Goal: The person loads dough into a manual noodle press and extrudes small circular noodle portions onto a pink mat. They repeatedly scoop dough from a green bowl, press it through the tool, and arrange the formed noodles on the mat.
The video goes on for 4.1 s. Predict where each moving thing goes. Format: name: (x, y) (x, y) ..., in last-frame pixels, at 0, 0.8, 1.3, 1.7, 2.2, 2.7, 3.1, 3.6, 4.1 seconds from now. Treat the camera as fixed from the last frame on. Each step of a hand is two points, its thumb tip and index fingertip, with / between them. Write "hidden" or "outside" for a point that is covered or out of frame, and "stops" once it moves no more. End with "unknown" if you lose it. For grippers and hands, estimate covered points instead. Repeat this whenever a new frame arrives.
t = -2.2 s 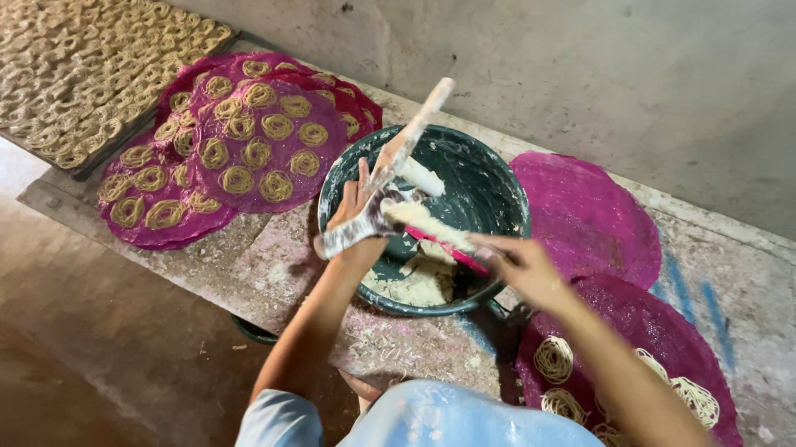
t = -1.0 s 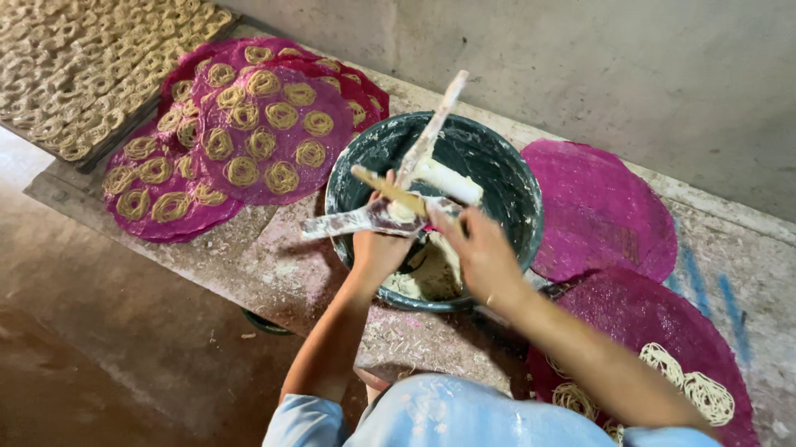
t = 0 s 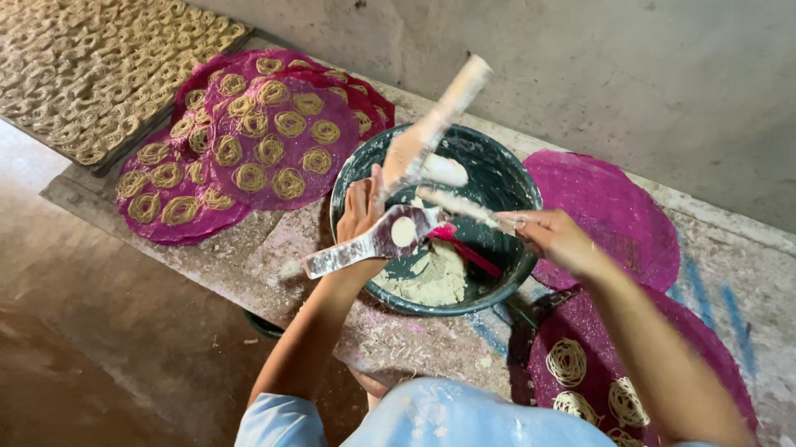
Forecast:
noodle press barrel with wooden handles: (402, 232) (477, 322) (571, 399) (733, 376) outside (652, 420) (676, 431) (670, 392) (681, 378)
noodle press plunger with wooden handles: (417, 151) (566, 277) (666, 434) outside outside (710, 418) (749, 419) (727, 383) (728, 363)
flat wooden dough stick: (470, 210) (471, 240) stops
round pink mat with white noodle nests: (637, 372) (637, 372) (637, 372) (637, 372) (671, 382) (693, 380) stops
left hand: (408, 218)/(371, 163) (488, 353)/(508, 321) (582, 436)/(604, 403) (708, 388)/(734, 333) (597, 317)/(587, 306) (585, 347)/(587, 311) (636, 338)/(657, 309) (609, 292)/(630, 280) (626, 278)/(649, 270)
right hand: (520, 228)/(500, 219) (607, 268)/(554, 215) outside/(665, 418) outside/(742, 425) outside outside outside (783, 427)/outside (786, 415)/outside

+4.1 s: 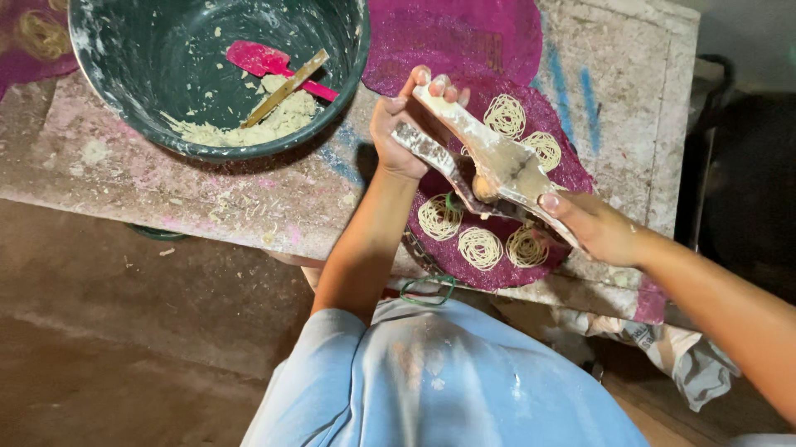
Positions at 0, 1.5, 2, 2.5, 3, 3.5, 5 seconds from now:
noodle press barrel with wooden handles: (468, 189) (468, 146) (468, 131) (450, 124) (515, 119) (454, 197) (445, 122)
noodle press plunger with wooden handles: (504, 164) (502, 119) (500, 105) (485, 110) (567, 113) (491, 173) (472, 101)
left hand: (400, 98)/(421, 84) (390, 34)/(415, 43) (384, 8)/(417, 14) (417, 92)/(439, 106) (418, 189)/(390, 149) (353, 98)/(417, 75) (394, 68)/(427, 97)
right hand: (550, 198)/(539, 235) (537, 148)/(530, 179) (538, 133)/(532, 151) (523, 136)/(508, 151) (600, 156)/(546, 171) (538, 184)/(510, 222) (507, 118)/(505, 145)

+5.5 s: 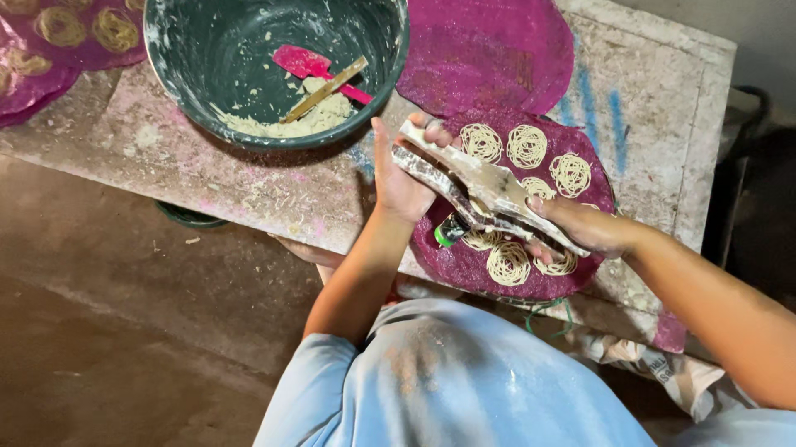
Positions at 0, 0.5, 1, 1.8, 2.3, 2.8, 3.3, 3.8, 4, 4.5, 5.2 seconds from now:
noodle press barrel with wooden handles: (466, 214) (464, 197) (467, 189) (647, 188) (655, 288) (675, 308) (662, 309) (671, 308) (656, 298) (652, 283) (494, 224)
noodle press plunger with wooden handles: (493, 189) (486, 176) (487, 169) (683, 202) (669, 308) (690, 327) (674, 330) (684, 333) (673, 324) (673, 307) (514, 205)
plain round pink mat: (485, 52) (485, 52) (485, 52) (485, 52) (485, 52) (485, 52) (492, 44) (490, 28) (532, 44) (526, 195) (532, 189)
left hand: (376, 120)/(418, 118) (376, 117)/(403, 135) (380, 105)/(408, 121) (412, 214)/(420, 195) (604, 180)/(618, 176) (612, 158)/(623, 155) (513, 98)/(538, 79) (516, 31)/(506, 39) (558, 63)/(548, 62) (515, 266)/(508, 260) (427, 128)/(443, 150)
right hand: (536, 202)/(531, 240) (523, 192)/(520, 198) (527, 185)/(523, 191) (628, 248)/(641, 245) (615, 328)/(623, 328) (640, 336)/(637, 338) (620, 344)/(632, 344) (632, 347)/(637, 347) (619, 340)/(627, 337) (619, 327)/(628, 316) (559, 228)/(549, 232)

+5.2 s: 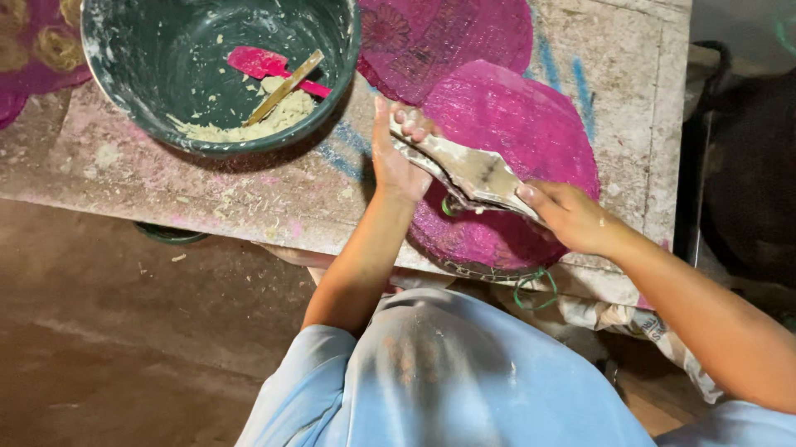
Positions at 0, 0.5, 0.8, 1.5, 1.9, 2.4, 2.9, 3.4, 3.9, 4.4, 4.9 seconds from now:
noodle press barrel with wooden handles: (460, 196) (409, 242) (448, 269) (254, 148) (107, 41) (83, 0) (67, 54) (107, 67) (101, 59) (106, 65) (4, 14)
noodle press plunger with wooden handles: (479, 174) (468, 257) (486, 301) (253, 68) outside outside outside outside outside outside outside
flat wooden dough stick: (284, 87) (284, 87) (284, 87) (284, 87) (284, 87) (284, 87) (284, 87) (301, 130) (269, 141) (281, 137) (232, 50)
left hand: (376, 102)/(396, 123) (442, 290)/(469, 248) (432, 312)/(460, 276) (258, 180)/(274, 162) (150, 42)/outside outside (114, 44)/outside (139, 50)/(61, 3) (145, 50)/outside (142, 48)/(57, 0) (52, 8)/outside
right hand: (528, 193)/(520, 199) (511, 275)/(499, 215) (533, 292)/(515, 280) (309, 37)/(254, 1) outside outside (279, 49)/(262, 32) (321, 120)/(328, 120) (272, 140)/(272, 140) (289, 145)/(285, 141) (254, 40)/(248, 35)

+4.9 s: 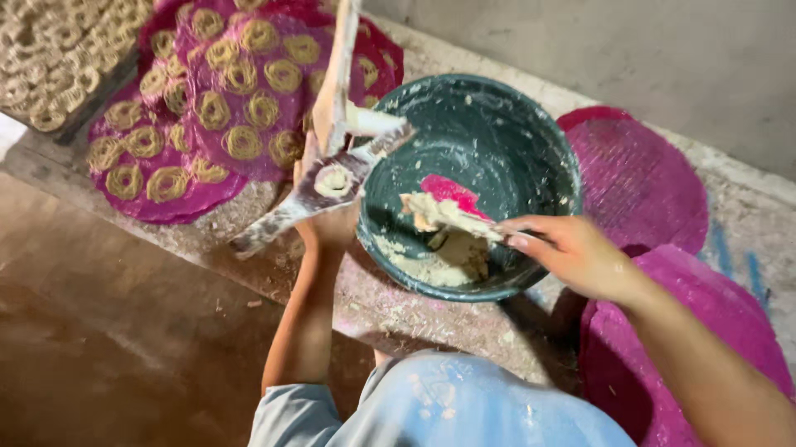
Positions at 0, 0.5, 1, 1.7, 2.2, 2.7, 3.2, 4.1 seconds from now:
noodle press barrel with wooden handles: (331, 184) (436, 222) (362, 190) (373, 213) (334, 188) (441, 204) (437, 213) (467, 278)
noodle press plunger with wooden handles: (338, 114) (482, 163) (381, 120) (391, 142) (343, 111) (485, 153) (480, 125) (539, 244)
flat wooden dough stick: (466, 221) (498, 213) (477, 223) (472, 251) (431, 225) (498, 198) (491, 210) hidden
left hand: (358, 180)/(313, 142) (455, 229)/(455, 173) (397, 189)/(369, 136) (409, 202)/(369, 154) (376, 189)/(337, 158) (455, 220)/(453, 163) (460, 211)/(416, 138) (493, 297)/(500, 234)
right hand: (518, 242)/(504, 229) (546, 232)/(538, 219) (533, 239)/(511, 223) (509, 265)/(480, 253) (474, 236)/(457, 224) (551, 215)/(535, 200) (547, 280)/(530, 228) (525, 320)/(526, 306)

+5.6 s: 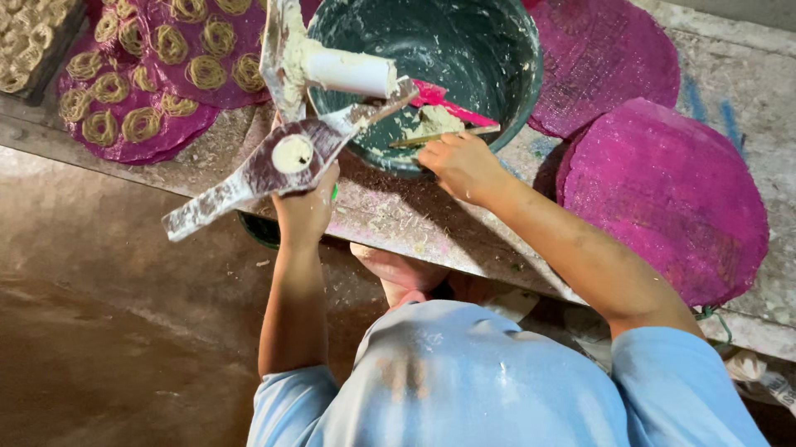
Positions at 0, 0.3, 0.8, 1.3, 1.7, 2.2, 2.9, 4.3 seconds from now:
noodle press barrel with wooden handles: (292, 156) (319, 181) (636, 247) (728, 276) (722, 245) (674, 271) (727, 230) outside
noodle press plunger with wooden handles: (296, 60) (337, 78) outside outside outside (785, 261) outside outside
dark green plastic bowl: (423, 72) (427, 136) (435, 140) stops
left hand: (334, 166)/(316, 147) (366, 192)/(350, 163) (660, 280)/(678, 257) (765, 300)/(753, 278) outside/(790, 222) (638, 151)/(700, 135) (599, 271)/(613, 256) (635, 293)/(657, 276)
right hand: (440, 183)/(427, 166) (443, 250)/(437, 242) outside outside outside/(791, 228) outside/(744, 296) outside/(735, 256) outside/(774, 279)

